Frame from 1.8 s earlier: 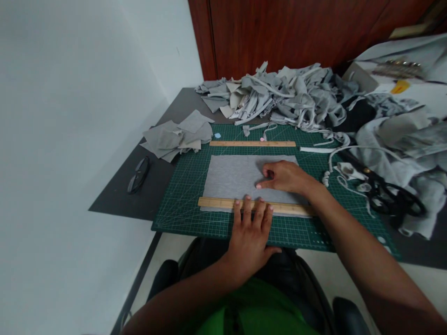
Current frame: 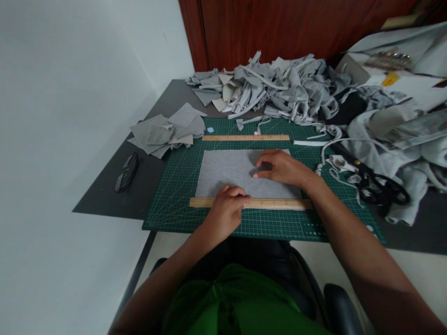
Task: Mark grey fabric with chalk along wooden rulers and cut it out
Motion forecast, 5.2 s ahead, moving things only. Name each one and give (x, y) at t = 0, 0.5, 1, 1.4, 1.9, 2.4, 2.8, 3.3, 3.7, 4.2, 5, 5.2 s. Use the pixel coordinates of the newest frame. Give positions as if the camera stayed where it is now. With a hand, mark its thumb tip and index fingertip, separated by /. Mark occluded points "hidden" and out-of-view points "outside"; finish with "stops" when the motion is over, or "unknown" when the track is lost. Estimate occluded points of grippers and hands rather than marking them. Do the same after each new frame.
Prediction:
left hand: (243, 202)/(255, 202) (246, 206)/(253, 206) (246, 204)/(252, 201) (231, 189)/(238, 187) (237, 197)/(244, 198) (238, 199)/(245, 199) (247, 205)/(251, 200) (246, 205)/(249, 203) (247, 206)/(250, 202) (249, 206)/(246, 205) (254, 207)/(251, 203) (252, 208)/(252, 206)
right hand: (254, 176)/(257, 171) (251, 178)/(247, 169) (244, 183)/(237, 164) (246, 187)/(240, 171) (250, 199)/(246, 197) (253, 200)/(248, 198) (262, 201)/(259, 199) (264, 203)/(263, 204) (264, 204)/(262, 204) (264, 205)/(263, 204) (264, 204)/(266, 202) (258, 205)/(262, 201)

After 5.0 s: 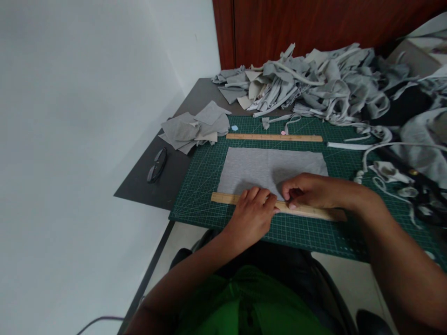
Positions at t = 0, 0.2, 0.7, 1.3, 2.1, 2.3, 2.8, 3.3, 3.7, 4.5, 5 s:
wooden ruler: (277, 206) (277, 205) (274, 206) (268, 206) stops
wooden ruler: (273, 138) (273, 138) (273, 138) (273, 138) (273, 138) (273, 138) (272, 133) (291, 120) (282, 166) (280, 161) (280, 159)
left hand: (279, 209)/(275, 204) (277, 210)/(276, 207) (285, 218)/(269, 183) (250, 189)/(239, 169) (250, 149)/(245, 128) (240, 138)/(239, 131) (236, 137)/(235, 136) (239, 132)/(234, 131) (241, 153)/(241, 151) (280, 199)/(283, 166) (272, 185)/(278, 164)
right hand: (291, 207)/(292, 205) (283, 207)/(288, 204) (281, 207)/(284, 206) (280, 210)/(281, 204) (278, 211)/(278, 203) (277, 211)/(278, 203) (276, 209)/(279, 203) (277, 209)/(280, 203) (277, 210)/(280, 202) (277, 210)/(278, 201) (276, 211)/(276, 201)

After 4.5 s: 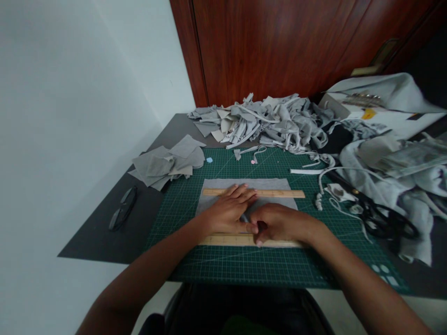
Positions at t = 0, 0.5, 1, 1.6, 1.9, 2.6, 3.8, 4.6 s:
wooden ruler: (254, 194) (254, 191) (252, 187) (250, 185) (250, 184) (248, 182) stops
left hand: (259, 233)/(259, 197) (251, 218)/(254, 195) (248, 210)/(254, 193) (247, 215)/(252, 189) (246, 216)/(251, 189) (245, 216)/(250, 187) (243, 217)/(246, 187) (244, 220)/(247, 188)

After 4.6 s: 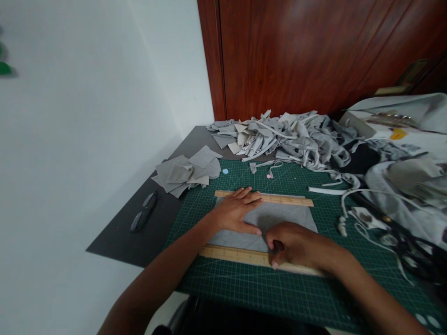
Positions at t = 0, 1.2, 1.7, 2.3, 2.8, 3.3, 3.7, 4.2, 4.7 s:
left hand: (259, 235)/(263, 202) (225, 196)/(226, 194) (227, 198)/(226, 192) (254, 225)/(257, 212) (258, 247)/(259, 233) (265, 258)/(263, 237) (263, 257)/(269, 259) (268, 264)/(272, 266) (269, 262)/(272, 266)
right hand: (274, 269)/(275, 257) (275, 268)/(278, 258) (275, 267)/(279, 258) (276, 266)/(279, 259) (276, 265)/(280, 257) (274, 263)/(276, 254) (275, 264)/(274, 253) (279, 248)/(274, 250) (281, 261)/(277, 258)

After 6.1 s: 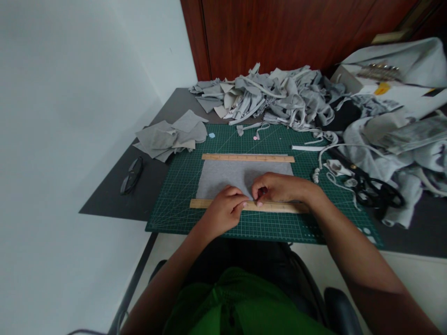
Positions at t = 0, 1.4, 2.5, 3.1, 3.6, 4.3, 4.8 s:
left hand: (244, 203)/(253, 205) (241, 207)/(248, 207) (244, 201)/(228, 182) (252, 208)/(240, 196) (253, 211)/(245, 208) (250, 209)/(244, 208) (249, 208)/(244, 208)

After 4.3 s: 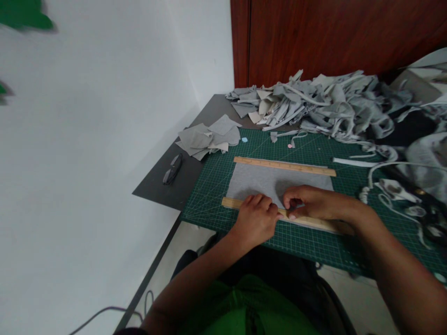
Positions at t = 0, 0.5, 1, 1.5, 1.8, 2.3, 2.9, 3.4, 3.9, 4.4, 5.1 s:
left hand: (281, 216)/(274, 214) (280, 215)/(273, 214) (279, 215)/(274, 215) (279, 213)/(276, 212) (279, 214)/(277, 211) (278, 213)/(277, 212) (278, 213)/(277, 213) (273, 210)/(277, 212) (269, 202)/(277, 201) (275, 213)/(281, 213) (275, 214)/(281, 214)

